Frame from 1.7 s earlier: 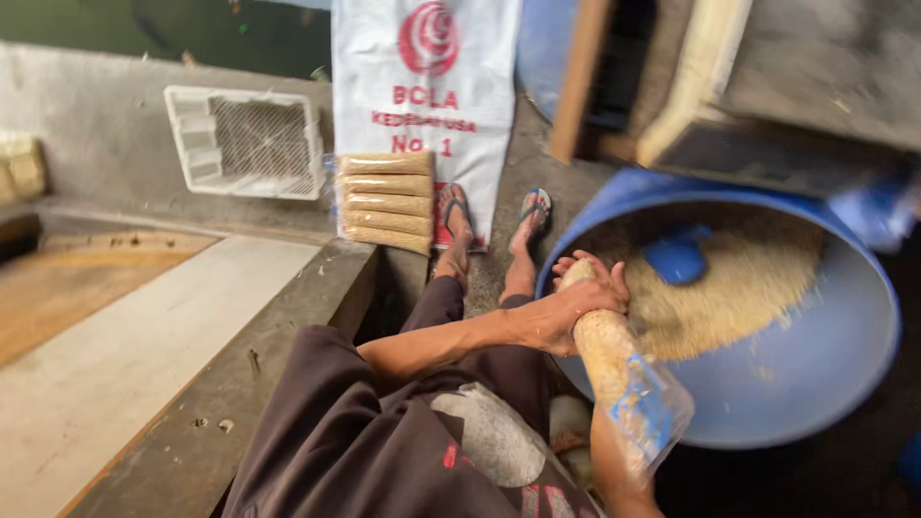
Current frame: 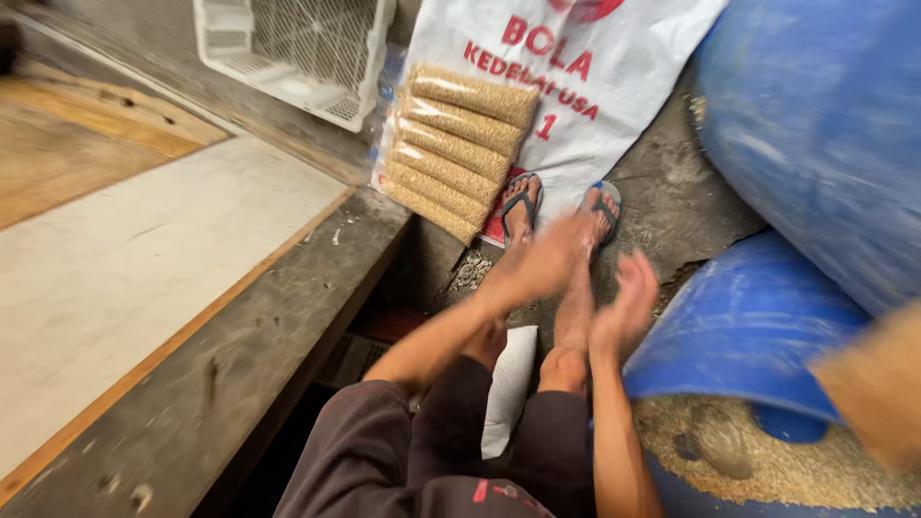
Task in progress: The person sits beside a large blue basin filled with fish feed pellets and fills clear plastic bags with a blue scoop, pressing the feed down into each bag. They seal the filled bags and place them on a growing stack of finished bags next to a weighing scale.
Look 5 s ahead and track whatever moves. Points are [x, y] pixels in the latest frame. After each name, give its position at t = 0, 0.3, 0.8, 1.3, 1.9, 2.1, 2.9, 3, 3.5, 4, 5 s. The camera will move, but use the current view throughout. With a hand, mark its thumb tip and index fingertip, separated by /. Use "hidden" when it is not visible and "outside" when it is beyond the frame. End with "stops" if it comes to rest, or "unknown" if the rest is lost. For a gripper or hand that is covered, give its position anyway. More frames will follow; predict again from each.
clear plastic feed bag with blue print: hidden hidden hidden outside [842, 464] [772, 452] [671, 392] [694, 409] [847, 516] outside [804, 391]
blue plastic scoop: [789, 423] [789, 423] [789, 423] [789, 423] [789, 423] [789, 423] [789, 423] [789, 423] [789, 423] [789, 423] [920, 497]
clear cut-bottle funnel: [719, 443] [719, 443] [719, 443] [719, 443] [719, 443] [719, 443] [719, 443] [719, 443] [719, 443] [720, 503] [752, 473]
left hand: [585, 245]/[594, 221] [672, 455]/[712, 436] [719, 492]/[749, 462] outside [743, 456]/[731, 452] [716, 477]/[712, 453] [612, 451]/[615, 443] [630, 467]/[635, 458] [812, 511]/[843, 516] outside [747, 403]/[775, 416]
right hand: [635, 273]/[638, 251] [727, 460]/[754, 435] outside unknown

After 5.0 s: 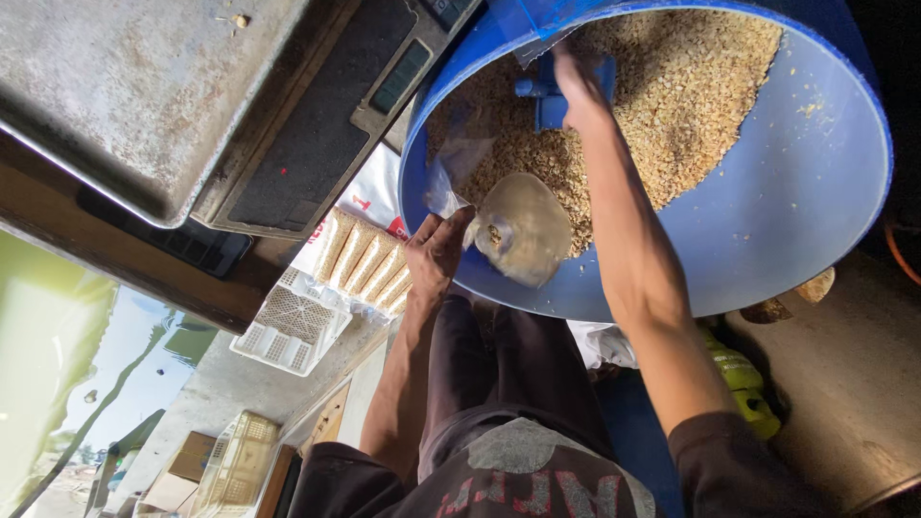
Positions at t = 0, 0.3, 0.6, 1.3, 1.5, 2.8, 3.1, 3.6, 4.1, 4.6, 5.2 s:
clear plastic feed bag with blue print: [453, 176] [455, 161] [448, 167] [492, 189] [492, 182] [469, 178] [472, 183] [460, 189] [443, 180] [441, 178] [449, 183]
clear cut-bottle funnel: [521, 230] [507, 192] [498, 186] [590, 324] [547, 299] [634, 295] [547, 321] [520, 313] [502, 258] [610, 251] [646, 261]
left hand: [457, 219]/[462, 208] [442, 212]/[438, 202] [443, 218]/[440, 205] [514, 239]/[520, 223] [498, 249]/[506, 227] [481, 216]/[479, 194] [498, 233]/[502, 208] [481, 231]/[483, 213] [461, 222]/[459, 205] [463, 213]/[460, 197] [473, 227]/[470, 208]
right hand: [553, 33]/[581, 58] [587, 126]/[600, 129] [518, 186]/[516, 182] [631, 293]/[622, 273] [591, 272]/[584, 245] [665, 297]/[644, 258] [638, 322]/[598, 289] [594, 280]/[573, 273] [577, 255]/[559, 234] [622, 250]/[625, 214] [683, 278]/[656, 250]

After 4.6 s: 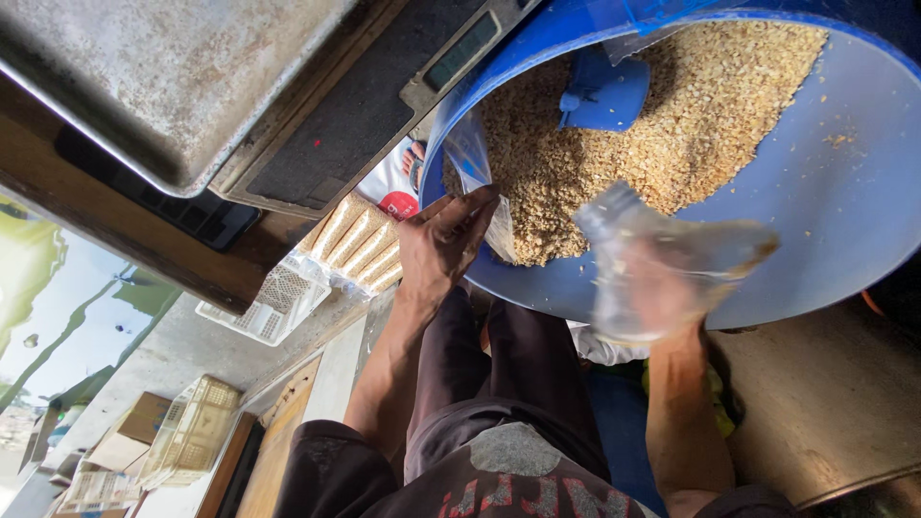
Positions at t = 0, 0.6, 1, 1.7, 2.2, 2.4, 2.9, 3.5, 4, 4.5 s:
clear plastic feed bag with blue print: [472, 165] [485, 173] [508, 186] [475, 186] [496, 140] [517, 142] [506, 146] [513, 153] [543, 172] [551, 187]
blue plastic scoop: [606, 91] [606, 91] [606, 91] [612, 91] [745, 116] [616, 171] [647, 210] [758, 209] [815, 210] [806, 214]
clear cut-bottle funnel: [665, 270] [684, 282] [598, 333] [509, 264] [491, 253] [554, 243] [596, 223] [634, 218] [656, 246] [661, 265]
left hand: [490, 205]/[491, 188] [504, 223]/[506, 203] [522, 252]/[536, 226] [470, 219]/[476, 203] [472, 203]/[470, 187] [511, 221]/[508, 183] [544, 208]/[547, 165] [576, 180]/[575, 163] [600, 217]/[618, 187] [598, 225]/[617, 196]
right hand: [644, 260]/[650, 224] [696, 294]/[670, 262] [665, 301]/[622, 268] [587, 50]/[593, 60] [752, 109]/[734, 123] [611, 167]/[593, 185] [650, 216]/[618, 225] [671, 241]/[702, 217] [688, 264]/[716, 243] [705, 293]/[728, 269]

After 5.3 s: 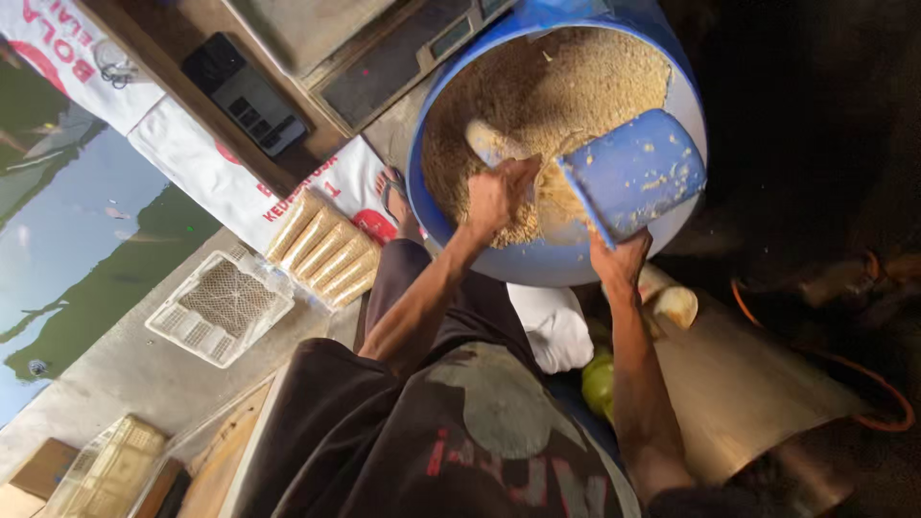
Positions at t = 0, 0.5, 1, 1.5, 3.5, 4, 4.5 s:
clear plastic feed bag with blue print: [492, 144] [492, 145] [491, 142] [488, 132] outside outside outside
blue plastic scoop: [633, 176] [601, 187] [616, 181] [607, 154] [519, 104] stops
clear cut-bottle funnel: [561, 199] [538, 208] [537, 202] [542, 158] [539, 134] stops
left hand: [531, 175]/[534, 161] [524, 178]/[529, 163] [520, 180]/[525, 159] [512, 148]/[517, 138] [351, 47]/outside outside [365, 23]/outside
right hand: [599, 216]/[621, 209] [586, 228]/[610, 213] [579, 224]/[603, 207] [591, 209]/[617, 174] outside unknown

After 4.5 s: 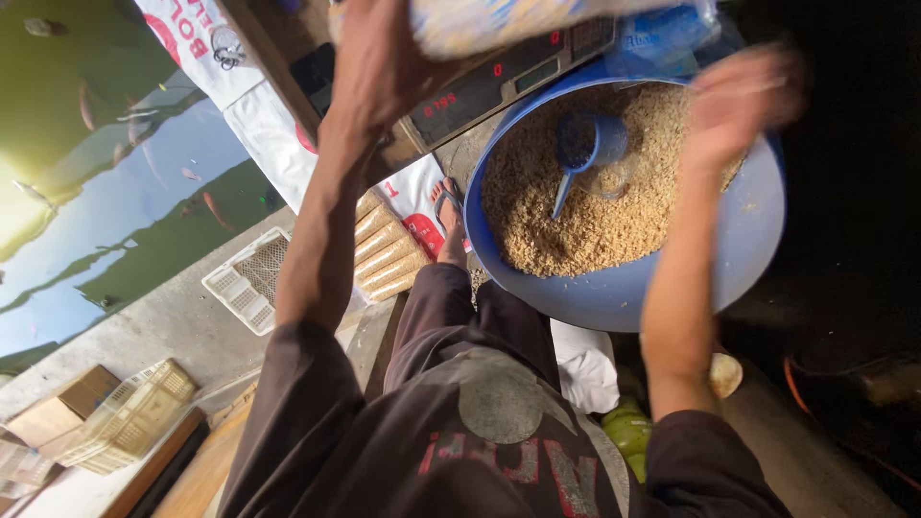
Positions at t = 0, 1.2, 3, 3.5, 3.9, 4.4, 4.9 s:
clear plastic feed bag with blue print: [497, 20] [590, 198] [313, 216] [331, 215] [341, 214] stops
left hand: [463, 55]/outside [570, 197]/[584, 159] [288, 244]/[285, 232] unknown
right hand: [722, 43]/[701, 71] [638, 248]/[644, 214] [310, 176]/[317, 170] [328, 192]/[333, 185] [339, 189]/[343, 181] [408, 220]/[415, 209] [690, 87]/[686, 86]

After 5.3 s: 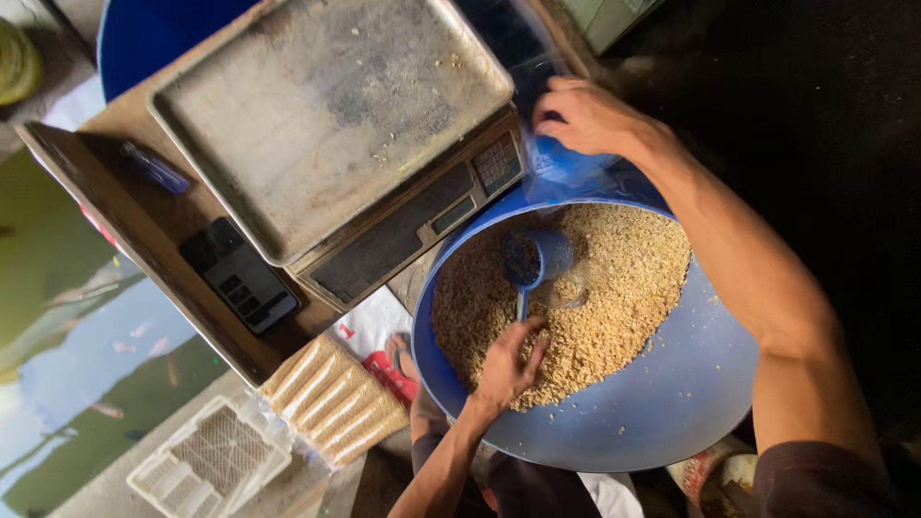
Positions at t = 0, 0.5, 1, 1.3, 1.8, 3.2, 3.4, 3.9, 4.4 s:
clear plastic feed bag with blue print: hidden [612, 204] [478, 362] [479, 340] [507, 322] [468, 305] [454, 301] [517, 263] hidden
blue plastic scoop: [535, 259] [535, 259] [535, 259] [535, 259] [535, 259] [535, 259] [538, 254] [526, 273] [599, 337]
clear cut-bottle funnel: [566, 288] [566, 288] [566, 288] [566, 288] [566, 288] [486, 376] [471, 383] [505, 346] [511, 300]
left hand: [544, 345]/[543, 321] [597, 301]/[603, 241] [436, 346]/[445, 345] [456, 328]/[460, 334] [493, 348]/[485, 348] [464, 348]/[472, 326] [438, 339]/[445, 330] [486, 306]/[487, 285] [489, 292]/[488, 277]
right hand: [538, 139]/[537, 124] [633, 260]/[615, 255] [661, 301]/[659, 281] [509, 368]/[514, 348] [501, 367]/[508, 364] [528, 350]/[531, 312] [525, 270]/[535, 249] [506, 295]/[519, 293] [584, 353]/[573, 374]

